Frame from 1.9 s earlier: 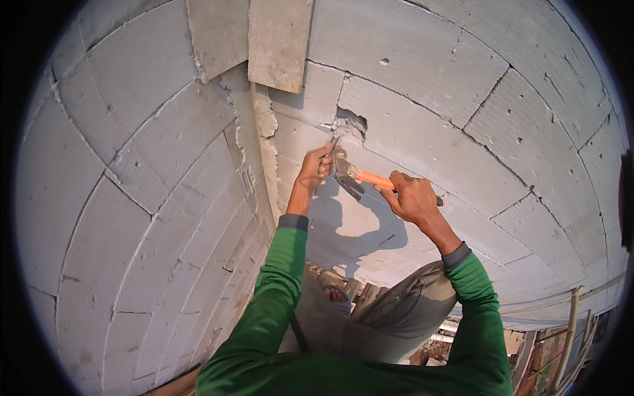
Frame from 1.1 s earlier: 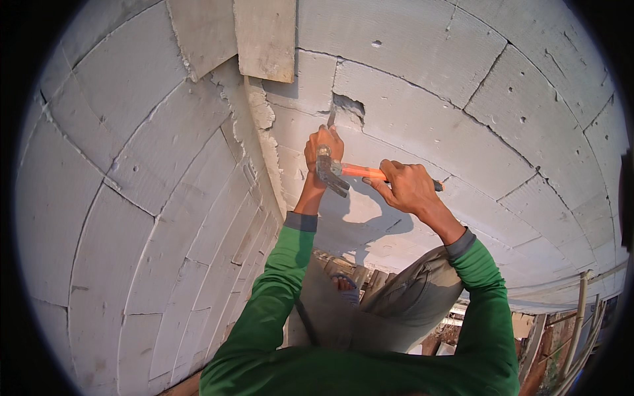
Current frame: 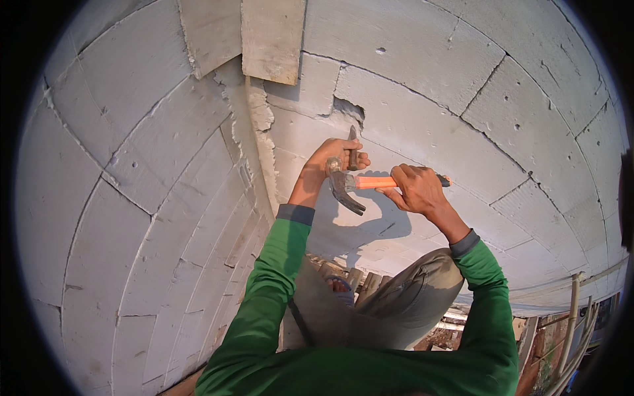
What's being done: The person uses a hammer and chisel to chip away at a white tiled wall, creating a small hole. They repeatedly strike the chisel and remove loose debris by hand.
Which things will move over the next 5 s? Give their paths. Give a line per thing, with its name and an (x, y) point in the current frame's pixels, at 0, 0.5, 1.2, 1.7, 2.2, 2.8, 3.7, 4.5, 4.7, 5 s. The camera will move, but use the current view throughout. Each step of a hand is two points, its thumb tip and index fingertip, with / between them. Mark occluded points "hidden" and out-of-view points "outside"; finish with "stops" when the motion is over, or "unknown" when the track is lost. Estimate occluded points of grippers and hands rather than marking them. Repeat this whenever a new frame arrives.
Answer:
claw hammer with orange handle: (372, 182) (382, 181) (386, 179) (382, 192) (391, 205) (406, 226) (364, 233) (364, 210) (359, 216) (375, 166)
short metal chisel: (353, 148) (350, 143) (351, 141) (352, 144) (337, 139) (350, 140) (346, 139) (340, 137) (341, 138) (349, 132)
left hand: (356, 140)/(358, 147) (356, 136)/(356, 144) (355, 130)/(355, 140) (354, 136)/(356, 144) (338, 138)/(341, 147) (353, 139)/(357, 149) (347, 128)/(350, 136) (344, 126)/(348, 133) (343, 127)/(346, 135) (347, 124)/(351, 131)
right hand: (380, 192)/(398, 181) (389, 196)/(408, 187) (395, 198)/(412, 188) (385, 202)/(403, 190) (400, 212)/(422, 205) (411, 234)/(432, 227) (373, 214)/(389, 198) (373, 203)/(391, 189) (368, 209)/(386, 197) (378, 181)/(396, 177)

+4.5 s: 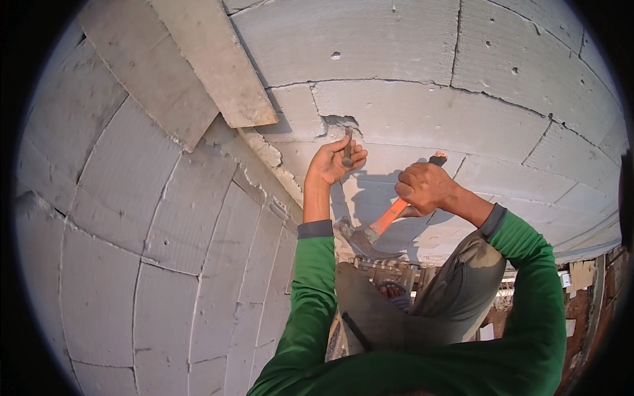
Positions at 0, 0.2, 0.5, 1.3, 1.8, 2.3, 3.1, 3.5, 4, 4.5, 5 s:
claw hammer with orange handle: (387, 218) (380, 228) (387, 168) (393, 160) (398, 200) (401, 196) (383, 195) (379, 201) (382, 207) (382, 181) (382, 191)
short metal chisel: (348, 148) (349, 148) (354, 140) (352, 144) (344, 142) (345, 144) (352, 144) (355, 146) (353, 154) (354, 152) (363, 149)
left hand: (347, 136)/(354, 142) (347, 137)/(353, 144) (349, 133)/(356, 138) (348, 133)/(354, 135) (347, 143)/(352, 149) (349, 144)/(351, 154) (351, 146)/(351, 157) (357, 153)/(356, 160) (357, 144)/(361, 150) (354, 138)/(359, 146) (364, 142)/(369, 149)
right hand: (395, 207)/(408, 187) (388, 219)/(403, 200) (394, 183)/(413, 172) (403, 172)/(422, 164) (411, 201)/(427, 183) (410, 199)/(430, 183) (395, 200)/(412, 184) (389, 207)/(406, 188) (391, 208)/(409, 191) (395, 199)/(415, 185) (392, 207)/(414, 192)

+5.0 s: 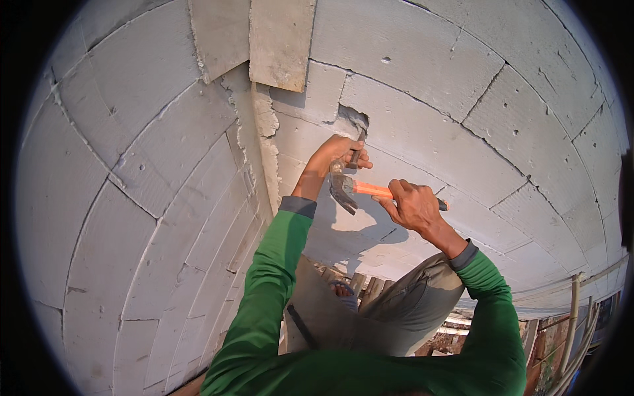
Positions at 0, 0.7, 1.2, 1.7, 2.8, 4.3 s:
claw hammer with orange handle: (371, 189) (387, 180) (372, 195) (359, 189) (378, 173) (387, 181)
short metal chisel: (358, 148) (361, 141) (332, 132) (343, 139) (354, 133) (361, 128)
left hand: (362, 143)/(363, 151) (363, 143)/(366, 149) (338, 140)/(328, 143) (349, 145)/(342, 153) (353, 117)/(360, 127) (359, 111)/(366, 117)
right hand: (376, 206)/(399, 199) (391, 192)/(409, 191) (380, 204)/(399, 197) (371, 200)/(392, 193) (383, 185)/(402, 183) (390, 185)/(405, 181)

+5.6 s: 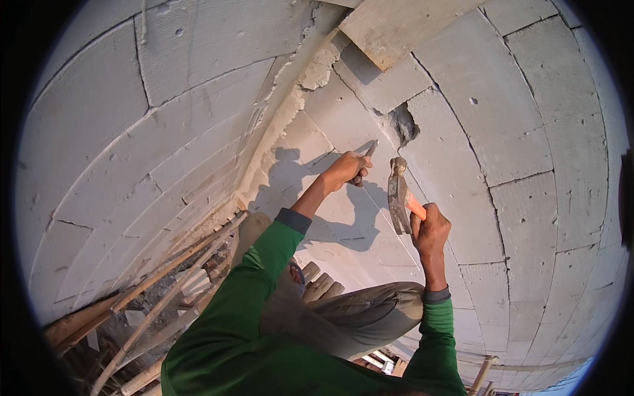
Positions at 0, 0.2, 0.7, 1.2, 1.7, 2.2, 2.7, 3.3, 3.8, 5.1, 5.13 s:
claw hammer with orange handle: (414, 206) (414, 208) (399, 217) (394, 269) (425, 197) (396, 236) (393, 217) (387, 217) (392, 210) (385, 269) (385, 272)
short metal chisel: (367, 157) (397, 144) (398, 145) (399, 143) (406, 145) (402, 141) (395, 135) (394, 137) (396, 138) (394, 144) (393, 143)
left hand: (372, 156)/(372, 167) (400, 151)/(398, 160) (407, 132)/(408, 141) (409, 131)/(410, 140) (413, 132)/(414, 142) (410, 127)/(412, 138) (395, 133)/(394, 143) (396, 138)/(395, 149) (399, 139)/(395, 149) (405, 134)/(404, 144) (404, 134)/(403, 145)
right hand: (411, 210)/(421, 214) (410, 210)/(421, 213) (391, 221)/(406, 221) (399, 227)/(418, 225) (415, 203)/(427, 210) (396, 227)/(414, 227) (397, 221)/(416, 222) (390, 224)/(412, 224) (393, 220)/(413, 222) (394, 233)/(412, 232) (386, 245)/(407, 241)

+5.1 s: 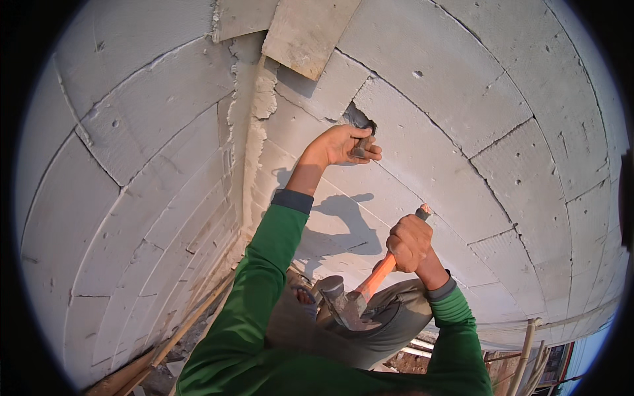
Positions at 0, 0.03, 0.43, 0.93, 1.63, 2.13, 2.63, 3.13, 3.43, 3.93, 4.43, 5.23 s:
claw hammer with orange handle: (378, 274) (379, 278) (382, 253) (390, 184) (386, 215) (374, 223) (374, 221) (364, 221) (361, 222) (374, 215) (361, 217) (359, 273)
short metal chisel: (363, 144) (361, 144) (363, 140) (371, 135) (357, 145) (359, 135) (346, 144) (350, 143) (351, 137) (350, 135) (348, 139) (354, 130)
left hand: (371, 130)/(373, 141) (370, 131)/(372, 142) (372, 128)/(374, 138) (378, 126)/(379, 136) (355, 151)/(350, 166) (352, 144)/(352, 152) (346, 147)/(348, 157) (348, 152)/(338, 153) (349, 146)/(339, 148) (354, 140)/(346, 143) (360, 122)/(360, 133) (363, 115)/(363, 129)
right hand: (379, 237)/(398, 230) (373, 251)/(394, 241) (381, 223)/(399, 213) (388, 195)/(405, 199) (393, 222)/(411, 218) (380, 228)/(401, 222) (380, 229)/(401, 223) (370, 229)/(393, 219) (369, 228)/(393, 220) (379, 223)/(402, 218) (364, 219)/(387, 211) (357, 243)/(381, 233)

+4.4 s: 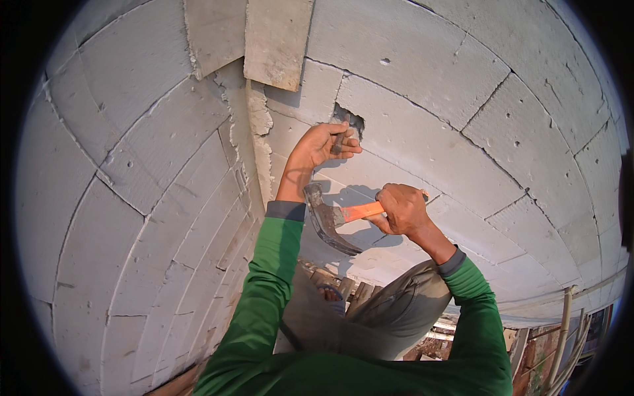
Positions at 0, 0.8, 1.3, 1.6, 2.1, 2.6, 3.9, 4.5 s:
claw hammer with orange handle: (362, 211) (367, 264) (386, 162) (369, 190) (367, 194) (365, 215) (370, 165) (364, 254)
short metal chisel: (340, 141) (343, 132) (345, 136) (342, 134) (346, 146) (345, 141) (341, 121) (342, 124)
left hand: (346, 122)/(350, 133) (348, 116)/(351, 128) (353, 118)/(359, 129) (343, 141)/(347, 147) (355, 132)/(355, 140) (348, 124)/(355, 134) (347, 109)/(347, 112) (349, 109)/(347, 113)
right hand: (364, 213)/(385, 202) (360, 237)/(381, 223) (385, 171)/(400, 177) (376, 199)/(396, 195) (373, 203)/(394, 198) (370, 220)/(391, 208) (376, 180)/(395, 181) (359, 225)/(380, 207)

